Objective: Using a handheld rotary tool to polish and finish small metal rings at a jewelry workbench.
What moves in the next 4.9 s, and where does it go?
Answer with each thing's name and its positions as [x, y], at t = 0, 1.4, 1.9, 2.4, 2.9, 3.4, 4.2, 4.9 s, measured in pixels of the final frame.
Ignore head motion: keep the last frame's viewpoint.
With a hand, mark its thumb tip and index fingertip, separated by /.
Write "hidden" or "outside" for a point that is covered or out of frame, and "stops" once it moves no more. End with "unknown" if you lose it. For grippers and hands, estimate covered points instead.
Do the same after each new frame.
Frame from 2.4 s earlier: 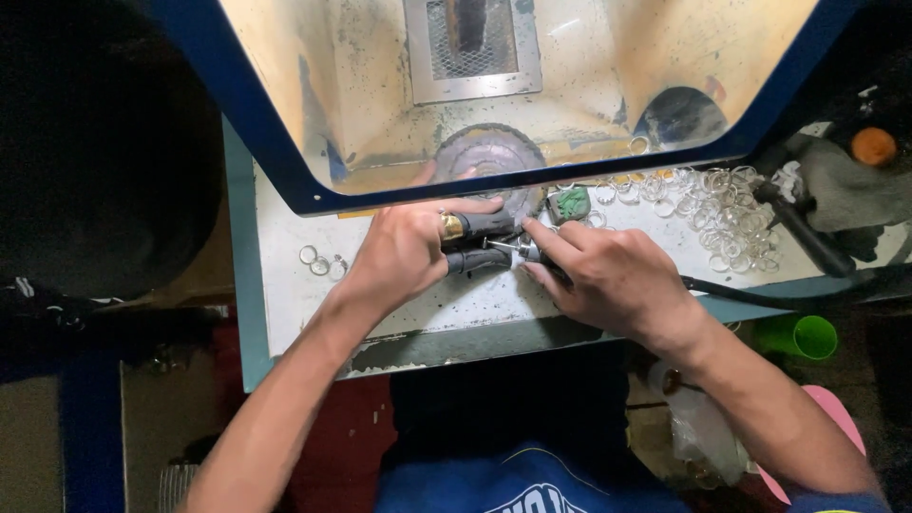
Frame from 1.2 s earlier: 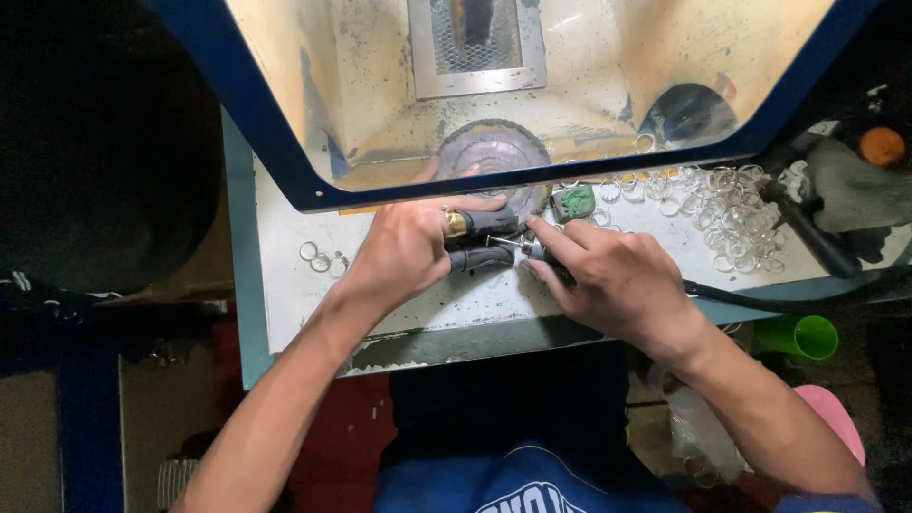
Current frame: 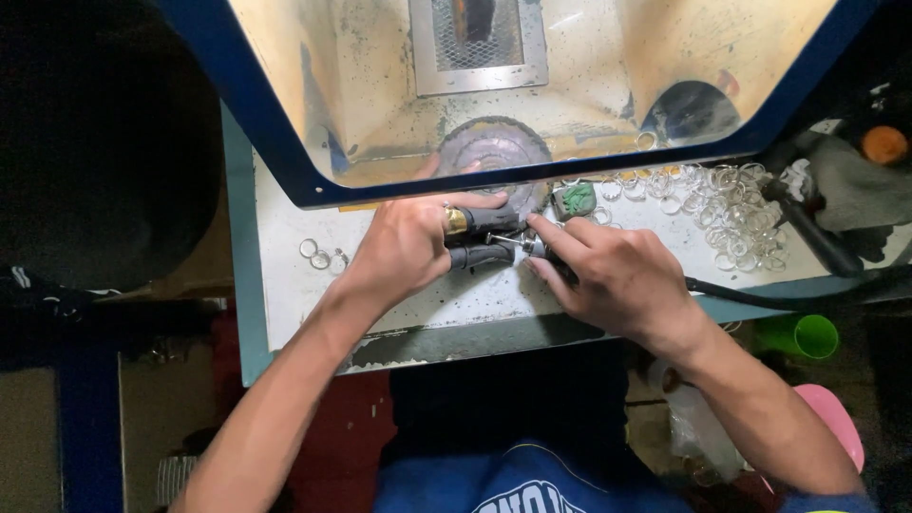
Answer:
handheld rotary tool: [544, 249] [545, 250] [544, 250] [564, 248] [569, 250] [526, 243] [506, 201] [512, 212]
small silver ring: [489, 238] [489, 237] [489, 237] [486, 239] [394, 260] [376, 265] stops
left hand: [444, 234]/[465, 250] [443, 235]/[467, 247] [445, 235]/[470, 242] [433, 239]/[463, 251] [417, 279]/[397, 252] [371, 333]/[330, 327] [443, 333]/[411, 293] [462, 246]/[479, 226]
right hand: [538, 263]/[529, 214] [537, 264]/[531, 216] [537, 265]/[528, 215] [549, 263]/[544, 211] [554, 270]/[542, 213] [570, 242]/[520, 203] [484, 220]/[508, 212] [485, 236]/[506, 204]

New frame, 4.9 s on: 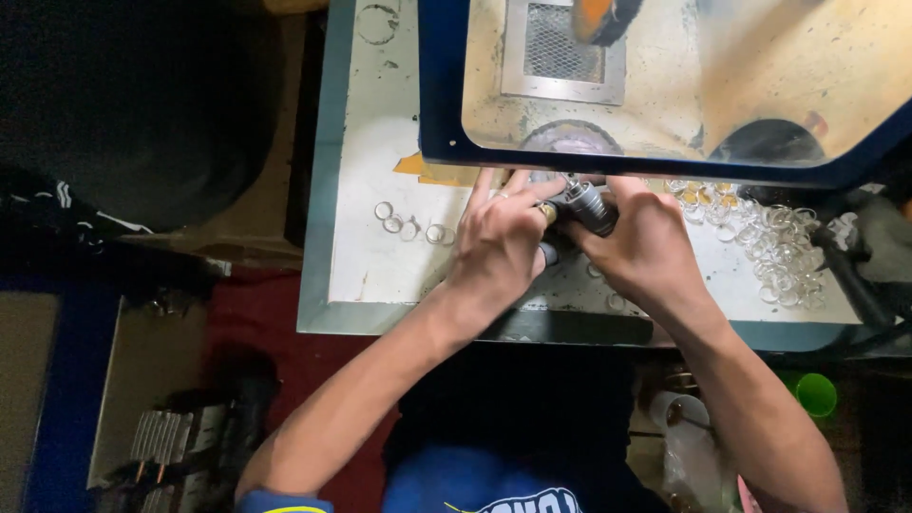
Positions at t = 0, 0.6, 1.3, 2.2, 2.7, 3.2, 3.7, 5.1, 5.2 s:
handheld rotary tool: [591, 208] [592, 219] [698, 264] [671, 254] [662, 262] [607, 258] stops
left hand: [528, 236]/[548, 220] [521, 236]/[530, 241] [516, 241]/[533, 248] [517, 234]/[531, 245] [512, 237]/[525, 242] [528, 212]/[508, 247] [527, 207]/[514, 241] [516, 212]/[519, 238] [513, 215]/[517, 239]
right hand: [562, 226]/[585, 202] [571, 236]/[580, 190] [684, 260]/[695, 231] [661, 248]/[673, 223] [643, 271]/[665, 229] [606, 271]/[602, 227] stops

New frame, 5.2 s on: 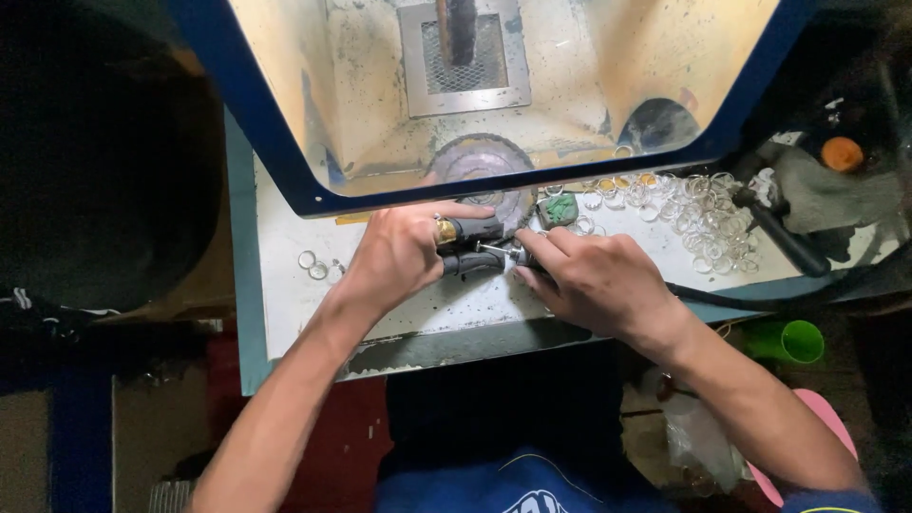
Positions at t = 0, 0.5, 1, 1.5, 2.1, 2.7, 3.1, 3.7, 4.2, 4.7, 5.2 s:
handheld rotary tool: [529, 258] [552, 258] [525, 260] stops

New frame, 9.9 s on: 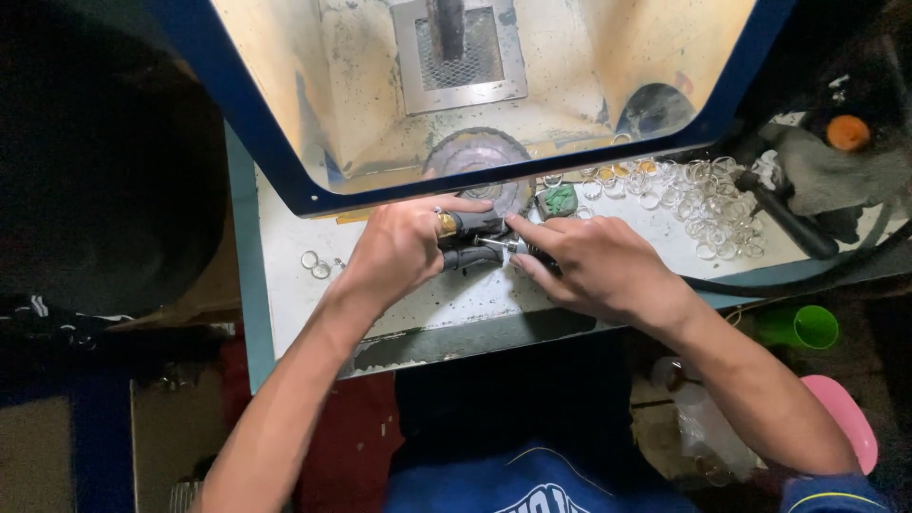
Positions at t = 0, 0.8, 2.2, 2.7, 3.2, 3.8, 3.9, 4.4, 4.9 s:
handheld rotary tool: [529, 249] [529, 250] [531, 248] [556, 252] [618, 287] [624, 288] [625, 288] [628, 293] [618, 313]
small silver ring: [477, 239] [477, 240] [478, 239] [479, 239] [444, 254] [400, 272] stops
left hand: [426, 235]/[440, 249] [427, 239]/[441, 250] [425, 238]/[434, 256] [426, 233]/[441, 249] [453, 262]/[441, 258] [386, 315]/[347, 289] [365, 322]/[333, 306] [468, 365]/[465, 328] [442, 347]/[514, 320]
right hand: [521, 256]/[509, 217] [522, 258]/[507, 219] [522, 256]/[506, 215] [546, 262]/[532, 213] [602, 296]/[599, 244] [609, 296]/[605, 246] [609, 298]/[607, 246] [600, 307]/[602, 254] [576, 335]/[574, 281]

